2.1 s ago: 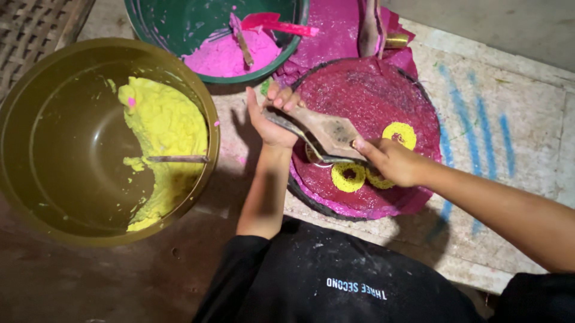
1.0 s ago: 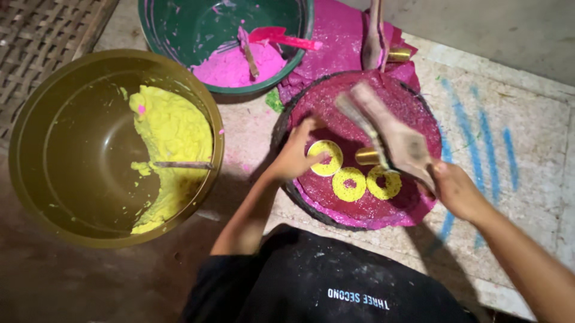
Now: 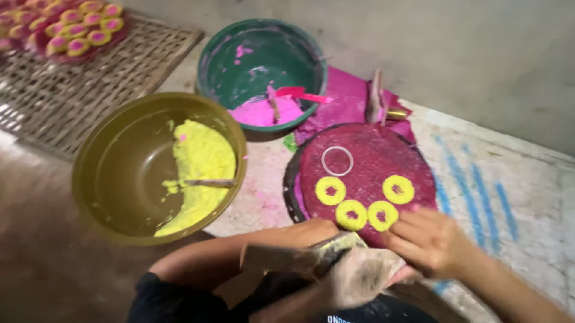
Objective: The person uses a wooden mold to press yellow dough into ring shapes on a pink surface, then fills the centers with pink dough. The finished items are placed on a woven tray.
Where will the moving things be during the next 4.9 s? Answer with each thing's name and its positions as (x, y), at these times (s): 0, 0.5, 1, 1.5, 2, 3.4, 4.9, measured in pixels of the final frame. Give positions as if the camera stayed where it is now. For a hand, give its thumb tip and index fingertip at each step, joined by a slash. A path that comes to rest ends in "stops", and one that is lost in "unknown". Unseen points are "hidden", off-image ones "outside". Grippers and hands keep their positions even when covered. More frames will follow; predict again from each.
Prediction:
wooden dough press with brass tube: (346, 267) (215, 289) (123, 194) (120, 205) (99, 202) (163, 189) (114, 164)
long wooden spatula for yellow dough: (208, 183) (208, 183) (208, 183) (201, 161) (214, 199) (218, 158) (215, 165)
left hand: (334, 271)/(351, 255) (189, 287)/(207, 271) (139, 215)/(140, 204) (143, 218)/(134, 210) (118, 206)/(99, 197) (176, 201)/(168, 182) (138, 170)/(69, 146)
right hand: (386, 276)/(389, 238) (274, 297)/(274, 283) (179, 174)/(160, 152) (208, 162)/(207, 157) (225, 195)/(211, 196) (181, 171)/(171, 164) (206, 180)/(195, 161)

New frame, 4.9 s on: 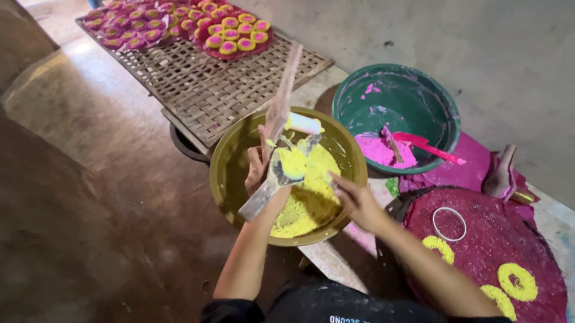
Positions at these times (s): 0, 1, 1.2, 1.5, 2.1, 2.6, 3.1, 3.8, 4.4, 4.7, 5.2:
wooden dough press with brass tube: (283, 154) (293, 155) (295, 158) (246, 149) (414, 260) (494, 315) outside outside (499, 299) (499, 259) (486, 252)
white plastic guide ring: (449, 223) (449, 223) (449, 223) (449, 223) (449, 223) (449, 223) (449, 223) (467, 250) (481, 253) stops
long wooden spatula for yellow dough: (331, 179) (353, 179) (348, 181) (356, 152) (306, 198) stops
round tray with pink liner: (481, 260) (481, 260) (481, 260) (481, 260) (481, 260) (481, 260) (465, 260) (491, 259) stops
left hand: (294, 165)/(263, 130) (287, 166)/(281, 131) (289, 164)/(279, 133) (269, 169)/(266, 157) (396, 278)/(408, 255) outside/(488, 320) (420, 217)/(414, 201) (437, 274)/(450, 255) (440, 206)/(488, 206) (439, 189)/(456, 191) (427, 193)/(439, 197)
right hand: (339, 194)/(333, 172) (359, 189)/(350, 171) (359, 189)/(348, 171) (372, 178)/(364, 153) (499, 289)/(531, 233) outside/(537, 308) outside outside (532, 321)/outside (542, 277)/(514, 307) (516, 271)/(517, 309)

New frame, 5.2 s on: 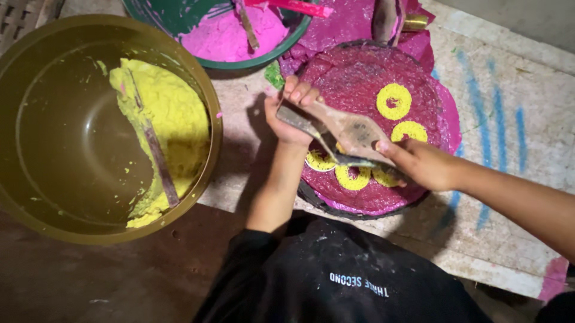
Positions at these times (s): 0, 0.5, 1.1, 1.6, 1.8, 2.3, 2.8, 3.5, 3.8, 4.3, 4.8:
wooden dough press with brass tube: (348, 136) (329, 138) (393, 93) (472, 130) (496, 140) (431, 140) (379, 122) (371, 118) (415, 117) (484, 153) (477, 160)
white plastic guide ring: (321, 156) (321, 156) (321, 156) (351, 134) (376, 127) (377, 139) (377, 139) (377, 139) (377, 139) (371, 138) (339, 112)
left hand: (272, 93)/(285, 93) (258, 88)/(273, 89) (321, 135)/(318, 100) (338, 156)/(334, 102) (362, 149)/(370, 96) (376, 95)/(386, 77) (313, 62)/(333, 80) (316, 61)/(330, 77) (344, 71)/(371, 74) (374, 159)/(374, 105) (357, 149)/(353, 83)
right hand: (377, 144)/(388, 173) (362, 146)/(362, 171) (431, 127)/(404, 139) (499, 172)/(447, 154) (518, 184)/(465, 161) (467, 173)/(431, 189) (412, 135)/(408, 157) (405, 132)/(403, 143) (455, 134)/(455, 152) (518, 192)/(463, 187) (481, 208)/(450, 204)

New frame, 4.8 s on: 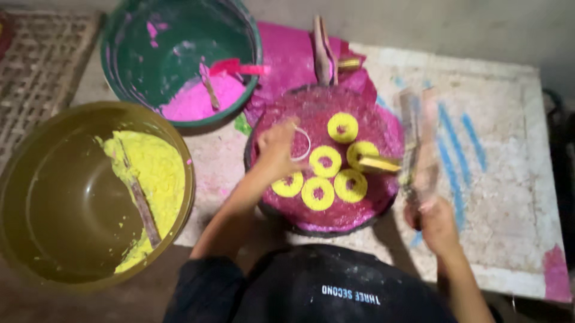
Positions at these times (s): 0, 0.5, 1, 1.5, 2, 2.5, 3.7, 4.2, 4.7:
wooden dough press with brass tube: (415, 161) (279, 291) outside outside (11, 276) outside (53, 259) (5, 254) (30, 215)
white plastic guide ring: (295, 144) (281, 147) stops
long wooden spatula for yellow dough: (142, 208) (142, 208) (142, 208) (156, 220) (125, 159) (155, 190) (172, 171) (122, 192) (142, 182)
left hand: (314, 171)/(296, 117) (264, 289)/(277, 272) outside/(88, 317) (38, 286)/(11, 279) (48, 273)/(22, 272) (19, 276)/outside (64, 258)/(50, 240) (35, 245)/(3, 238) (57, 223)/(7, 211)
right hand: (427, 202)/(407, 205) (310, 316)/(304, 258) (195, 316)/(201, 285) (100, 229)/(100, 212) (115, 166)/(112, 166) (149, 205)/(139, 200) (103, 241)/(95, 235) (79, 235)/(51, 222) (131, 210)/(113, 191)

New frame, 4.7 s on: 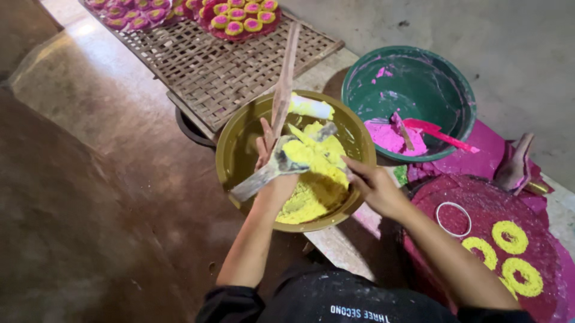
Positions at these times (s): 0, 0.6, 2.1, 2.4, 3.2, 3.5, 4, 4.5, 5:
wooden dough press with brass tube: (287, 142) (296, 142) outside (538, 293) outside outside (505, 282) (475, 230) (484, 224)
white plastic guide ring: (454, 219) (454, 219) (454, 219) (454, 219) (458, 242) (453, 246) (477, 236) stops
long wooden spatula for yellow dough: (341, 168) (374, 156) (341, 193) stops
left hand: (294, 157)/(282, 131) (294, 174)/(297, 161) outside (481, 261)/(488, 231) (435, 257)/(446, 240) (436, 259)/(441, 253) (454, 192)/(498, 192) (420, 168)/(435, 171) (433, 169)/(444, 173)
right hand: (351, 183)/(345, 162) (386, 167)/(380, 143) outside outside outside/(571, 314) outside/(566, 319) (537, 315)/outside (515, 253)/(505, 291) (518, 250)/(511, 271)

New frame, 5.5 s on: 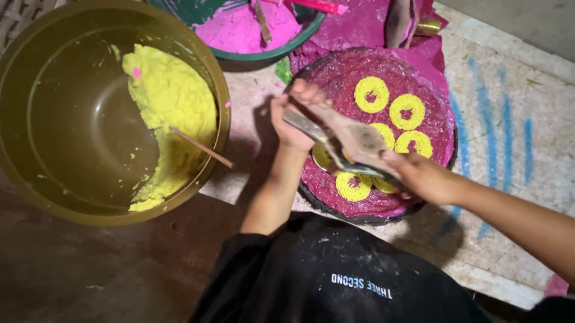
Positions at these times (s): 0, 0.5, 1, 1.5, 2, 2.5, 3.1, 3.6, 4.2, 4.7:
wooden dough press with brass tube: (350, 145) (470, 159) (486, 155) (371, 91) (363, 89) (346, 89) (471, 117) (489, 155) (481, 160) (468, 161)
white plastic guide ring: (327, 155) (340, 153) (349, 109) (342, 112) (342, 112) (342, 112) (348, 108) (348, 113) stops
left hand: (285, 94)/(304, 92) (332, 175)/(341, 121) (349, 128)/(349, 70) (290, 34)/(319, 41) (299, 42)/(312, 53) (283, 37)/(298, 49) (351, 132)/(348, 75) (352, 133)/(352, 88) (355, 125)/(363, 107) (358, 115)/(364, 101)
right hand: (390, 155)/(390, 181) (531, 201)/(451, 192) (532, 194)/(454, 181) (403, 100)/(402, 135) (392, 95)/(404, 121) (374, 100)/(381, 119) (502, 157)/(455, 154) (509, 193)/(460, 185) (500, 198)/(454, 188) (490, 195)/(447, 191)

